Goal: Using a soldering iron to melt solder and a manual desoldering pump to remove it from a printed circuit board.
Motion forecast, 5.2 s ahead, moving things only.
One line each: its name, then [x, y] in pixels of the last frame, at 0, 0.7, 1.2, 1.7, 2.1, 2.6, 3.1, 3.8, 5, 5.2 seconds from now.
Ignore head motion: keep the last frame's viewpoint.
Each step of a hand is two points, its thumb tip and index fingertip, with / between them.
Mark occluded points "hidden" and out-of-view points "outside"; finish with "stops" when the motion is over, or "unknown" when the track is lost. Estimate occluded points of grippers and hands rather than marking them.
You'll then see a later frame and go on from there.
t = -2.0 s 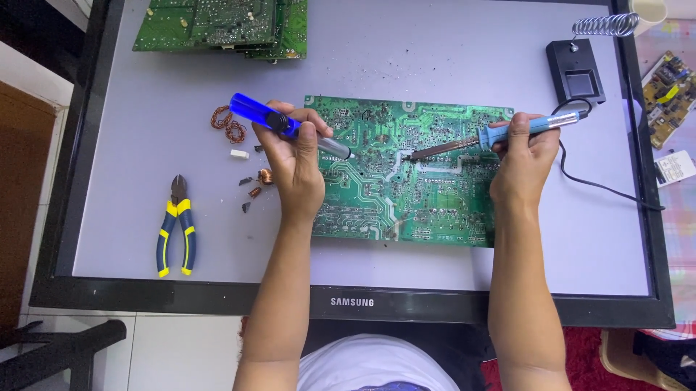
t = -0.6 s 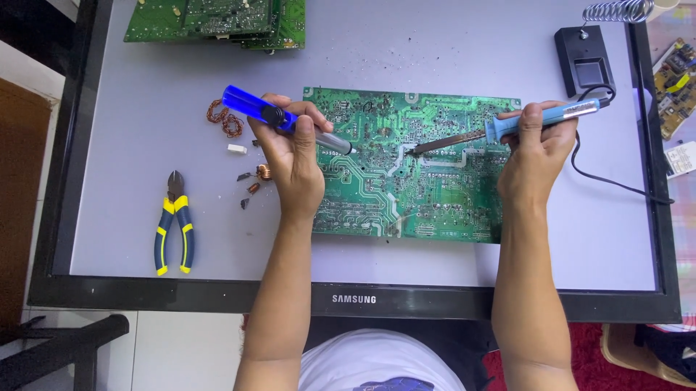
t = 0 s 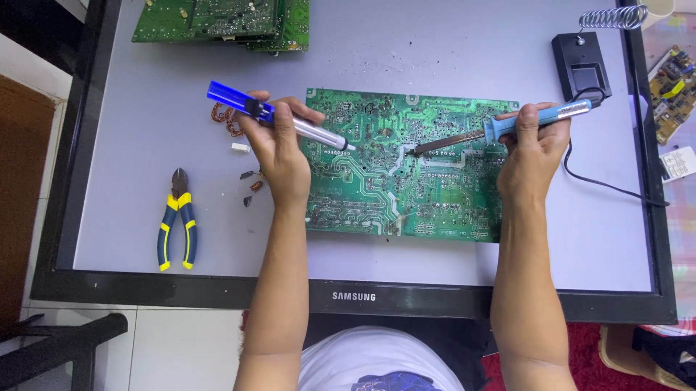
blue and silver desoldering pump: [281, 119] [291, 120] [295, 120] [293, 120] [293, 120] [292, 119] [293, 120] [272, 111] [375, 123] [384, 127]
light blue soldering iron: [499, 128] [503, 137] [501, 143] [501, 141] [497, 143] [500, 141] [500, 140] [500, 142] [510, 146] [514, 146]
left hand: [279, 108]/[271, 99] [268, 103]/[276, 104] [272, 104]/[282, 103] [274, 104]/[278, 106] [275, 102]/[278, 106] [275, 102]/[279, 106] [275, 103]/[279, 106] [255, 98]/[252, 86] [388, 124]/[384, 107] [400, 130]/[396, 116]
right hand: [531, 104]/[530, 113] [531, 118]/[534, 122] [531, 126]/[534, 127] [531, 126]/[533, 129] [525, 129]/[528, 131] [529, 128]/[532, 131] [526, 125]/[528, 130] [529, 125]/[535, 126] [543, 129]/[548, 130] [548, 129]/[554, 131]

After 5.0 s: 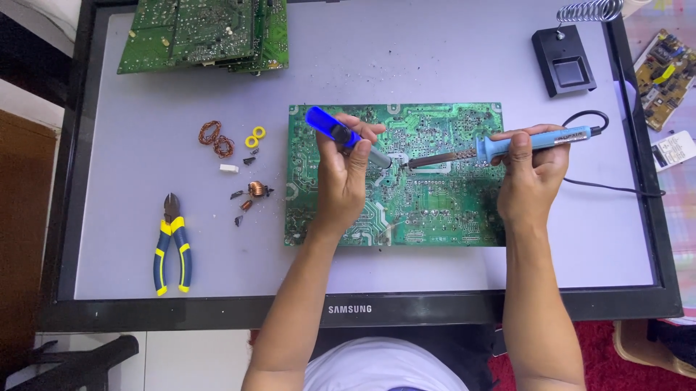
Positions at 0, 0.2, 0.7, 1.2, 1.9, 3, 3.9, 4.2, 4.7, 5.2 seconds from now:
blue and silver desoldering pump: [350, 140] [361, 143] [293, 135] [219, 147] [309, 137] [336, 160] [321, 147] stops
light blue soldering iron: [493, 149] [496, 149] [488, 146] [482, 144] [477, 135] [479, 136] [478, 142] [476, 146] [466, 147] [470, 140]
left hand: [363, 140]/[359, 123] [376, 144]/[372, 131] [307, 130]/[301, 119] [223, 137]/[218, 131] [323, 139]/[320, 129] [336, 160]/[354, 175] [339, 148]/[327, 129] [333, 143]/[327, 128] stops
right hand: [523, 130]/[529, 130] [528, 130]/[534, 131] [516, 128]/[524, 129] [507, 126]/[512, 126] [494, 128]/[507, 115] [500, 117]/[515, 115] [496, 132]/[520, 120] [495, 138]/[518, 121] [471, 138]/[496, 126] [484, 113]/[501, 113]

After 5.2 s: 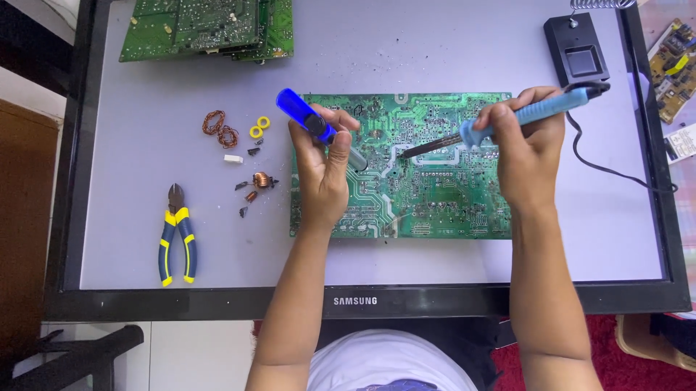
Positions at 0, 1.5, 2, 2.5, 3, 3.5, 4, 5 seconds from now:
blue and silver desoldering pump: [325, 133] [390, 136] [349, 140] [346, 137] [349, 138] [349, 137] [332, 134] [330, 135]
light blue soldering iron: [481, 130] [513, 123] [492, 128] [493, 127] [485, 132] [481, 130] [486, 126] [492, 125]
left hand: [341, 130]/[333, 116] [409, 147]/[402, 134] [369, 140]/[356, 131] [366, 142]/[354, 129] [368, 141]/[357, 129] [369, 139]/[358, 129] [350, 134]/[341, 125] [350, 136]/[337, 125]
right hand: [496, 102]/[514, 103] [536, 99]/[548, 108] [513, 103]/[523, 110] [517, 100]/[528, 110] [500, 117]/[524, 111] [493, 120]/[511, 109] [503, 105]/[519, 103] [510, 104]/[524, 105]

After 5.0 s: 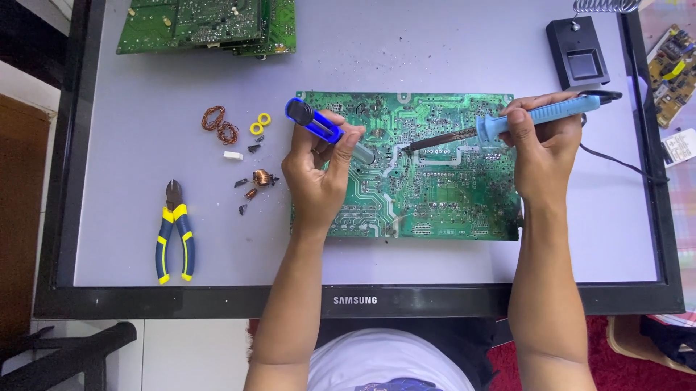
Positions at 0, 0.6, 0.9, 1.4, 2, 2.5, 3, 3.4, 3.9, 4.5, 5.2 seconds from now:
blue and silver desoldering pump: [334, 134] [334, 134] [334, 134] [335, 135] [335, 135] [337, 135] [331, 135] [329, 135] [311, 130] [289, 128] [289, 126]
left hand: [355, 135]/[342, 124] [356, 135]/[341, 124] [355, 136]/[342, 124] [356, 136]/[342, 124] [356, 136]/[342, 125] [356, 135]/[344, 128] [352, 136]/[339, 125] [350, 136]/[337, 124] [327, 127]/[318, 115] [273, 109]/[279, 112] [273, 108]/[279, 108]

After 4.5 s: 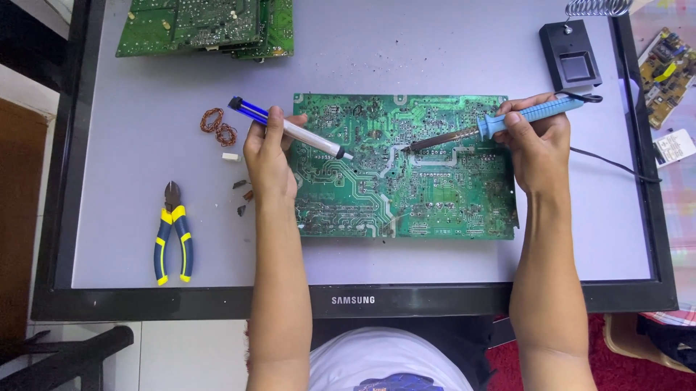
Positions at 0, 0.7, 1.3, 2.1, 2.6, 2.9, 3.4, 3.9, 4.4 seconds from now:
right hand: [508, 113]/[518, 109] [515, 101]/[522, 101] [528, 103]/[535, 108] [521, 105]/[529, 106] [520, 106]/[531, 106] [523, 105]/[531, 106] [523, 106]/[533, 108] [524, 105]/[536, 107] [512, 126]/[527, 118]

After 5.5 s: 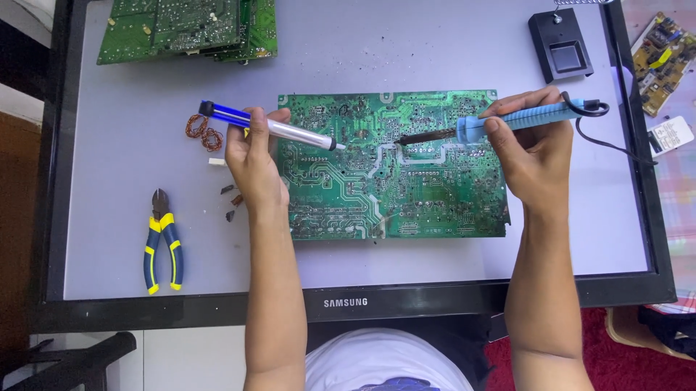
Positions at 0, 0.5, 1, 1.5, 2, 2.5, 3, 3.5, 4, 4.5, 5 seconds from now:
blue and silver desoldering pump: [271, 127] [320, 110] [364, 117] [373, 112] [296, 153] [324, 151] [306, 136] [310, 118] [355, 105] [378, 107] [364, 109]
light blue soldering iron: [478, 128] [480, 130] [498, 123] [502, 119] [488, 123] [491, 122] [486, 123] [484, 127] [487, 127] [494, 127] [497, 126]
left hand: [255, 112]/[258, 109] [336, 109]/[323, 93] [381, 118]/[373, 105] [391, 118]/[386, 107] [240, 141]/[303, 170] [322, 143]/[343, 138] [319, 134]/[308, 113] [325, 114]/[314, 95] [371, 103]/[367, 85] [396, 104]/[393, 90] [379, 106]/[381, 97]
right hand: [490, 117]/[502, 110] [486, 118]/[505, 116] [518, 101]/[525, 106] [522, 100]/[538, 103] [506, 104]/[518, 106] [511, 102]/[518, 107] [503, 104]/[517, 109] [497, 107]/[520, 111] [500, 107]/[520, 113] [511, 106]/[526, 112] [516, 103]/[529, 109]

